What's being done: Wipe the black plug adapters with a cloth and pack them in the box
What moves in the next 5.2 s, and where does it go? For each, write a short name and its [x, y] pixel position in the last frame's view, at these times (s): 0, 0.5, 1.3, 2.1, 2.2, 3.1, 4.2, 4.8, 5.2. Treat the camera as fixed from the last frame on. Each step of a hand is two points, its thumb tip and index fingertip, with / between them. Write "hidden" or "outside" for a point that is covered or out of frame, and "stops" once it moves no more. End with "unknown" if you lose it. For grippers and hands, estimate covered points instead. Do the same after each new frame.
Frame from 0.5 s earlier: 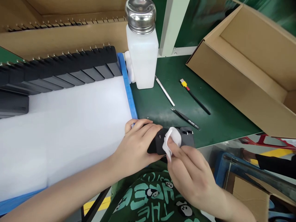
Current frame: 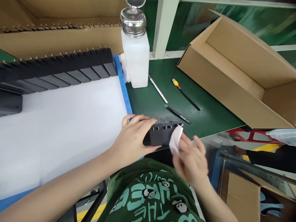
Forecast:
bunch of three black plug adapters: [165, 134] [166, 132] [167, 132] [166, 133] [165, 133] [175, 131] [163, 129] stops
white cloth: [176, 139] [197, 146] [154, 150] [191, 146] [177, 139] [190, 127] [179, 117] [181, 119] [178, 119]
left hand: [158, 142]/[157, 123] [159, 142]/[157, 124] [151, 136]/[155, 125] [159, 141]/[155, 125] [159, 141]/[155, 126] [178, 142]/[172, 119] [178, 146]/[188, 140] [182, 147]/[190, 140] [180, 147]/[189, 140]
right hand: [179, 151]/[179, 162] [190, 153]/[190, 167] [163, 160]/[165, 174] [194, 149]/[197, 162] [179, 150]/[181, 164] [195, 126]/[195, 132] [190, 121]/[189, 121] [187, 116]/[186, 119] [186, 114]/[183, 117]

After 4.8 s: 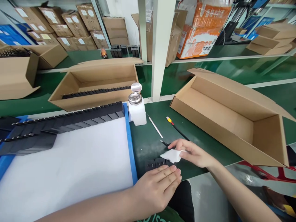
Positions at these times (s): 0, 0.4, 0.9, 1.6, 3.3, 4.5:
bunch of three black plug adapters: [159, 164] [158, 165] [154, 165] [154, 168] [147, 195] [149, 176]
white cloth: [172, 155] [170, 156] [163, 161] [161, 163] [137, 169] [170, 172]
left hand: [174, 185]/[182, 177] [173, 186]/[181, 178] [172, 186]/[181, 178] [173, 186]/[181, 178] [133, 162]/[155, 163] [132, 156]/[148, 157]
right hand: [178, 153]/[178, 155] [176, 151]/[175, 153] [171, 155]/[171, 158] [170, 156]/[169, 159] [171, 188]/[149, 201] [168, 185]/[174, 197]

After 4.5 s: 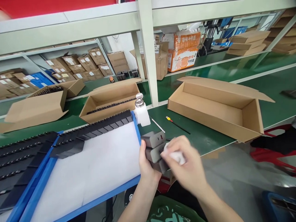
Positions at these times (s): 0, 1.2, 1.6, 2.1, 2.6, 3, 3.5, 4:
bunch of three black plug adapters: [156, 152] [170, 145] [203, 138] [176, 99] [171, 106] [175, 101] [179, 97] [185, 91]
bunch of three black plug adapters: [68, 149] [68, 149] [68, 149] [68, 149] [68, 149] [68, 149] [68, 149] [67, 155]
white cloth: [175, 155] [158, 134] stops
left hand: [143, 140]/[154, 139] [188, 150]/[183, 136] [237, 144]/[233, 131] [194, 93]/[189, 90] [183, 97]/[179, 93] [186, 111]/[183, 108] [192, 122]/[191, 113] [70, 143]/[61, 142]
right hand: [167, 147]/[171, 152] [193, 178]/[194, 140] [226, 145]/[227, 124] [185, 90]/[184, 88] [178, 101]/[180, 97] [181, 94]/[182, 91] unknown

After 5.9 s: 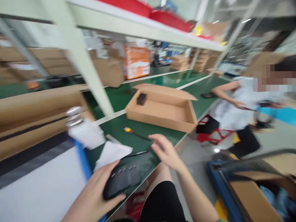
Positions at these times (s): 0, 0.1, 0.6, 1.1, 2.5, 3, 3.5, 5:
bunch of three black plug adapters: [123, 179] [124, 180] [126, 176] [126, 176] [126, 176] [126, 176] [122, 180] [131, 175]
white cloth: [112, 154] [112, 154] [112, 155] [112, 153] hidden hidden [144, 134] [126, 184]
left hand: [123, 186]/[121, 163] [116, 197]/[116, 168] [115, 194]/[111, 168] [106, 159]/[105, 159] unknown
right hand: [153, 146]/[149, 139] [148, 142]/[144, 136] [118, 152]/[123, 153] [113, 150]/[115, 139] unknown

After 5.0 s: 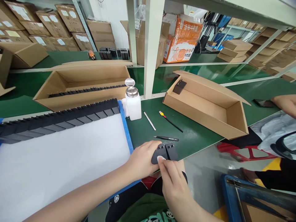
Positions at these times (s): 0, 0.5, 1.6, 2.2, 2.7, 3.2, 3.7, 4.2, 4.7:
bunch of three black plug adapters: [165, 153] [163, 150] [168, 154] [161, 152] [161, 154] [162, 155] [164, 154] [163, 163] [163, 153]
white cloth: [161, 158] [163, 153] [180, 159] [177, 139] [176, 139] [162, 139] [168, 136] [180, 128] [176, 129]
left hand: [160, 159]/[162, 144] [157, 156]/[160, 144] [169, 155]/[167, 143] [178, 174]/[183, 162] [176, 169]/[181, 161] [176, 166]/[181, 159] [176, 167]/[180, 159] [179, 175]/[182, 167] [154, 159]/[151, 141]
right hand: [169, 168]/[160, 156] [169, 170]/[158, 161] [180, 162]/[171, 150] [180, 139]/[172, 141] [180, 140]/[170, 143] [160, 143]/[158, 149] [170, 135]/[166, 145] [183, 134]/[178, 123] [168, 172]/[168, 142]

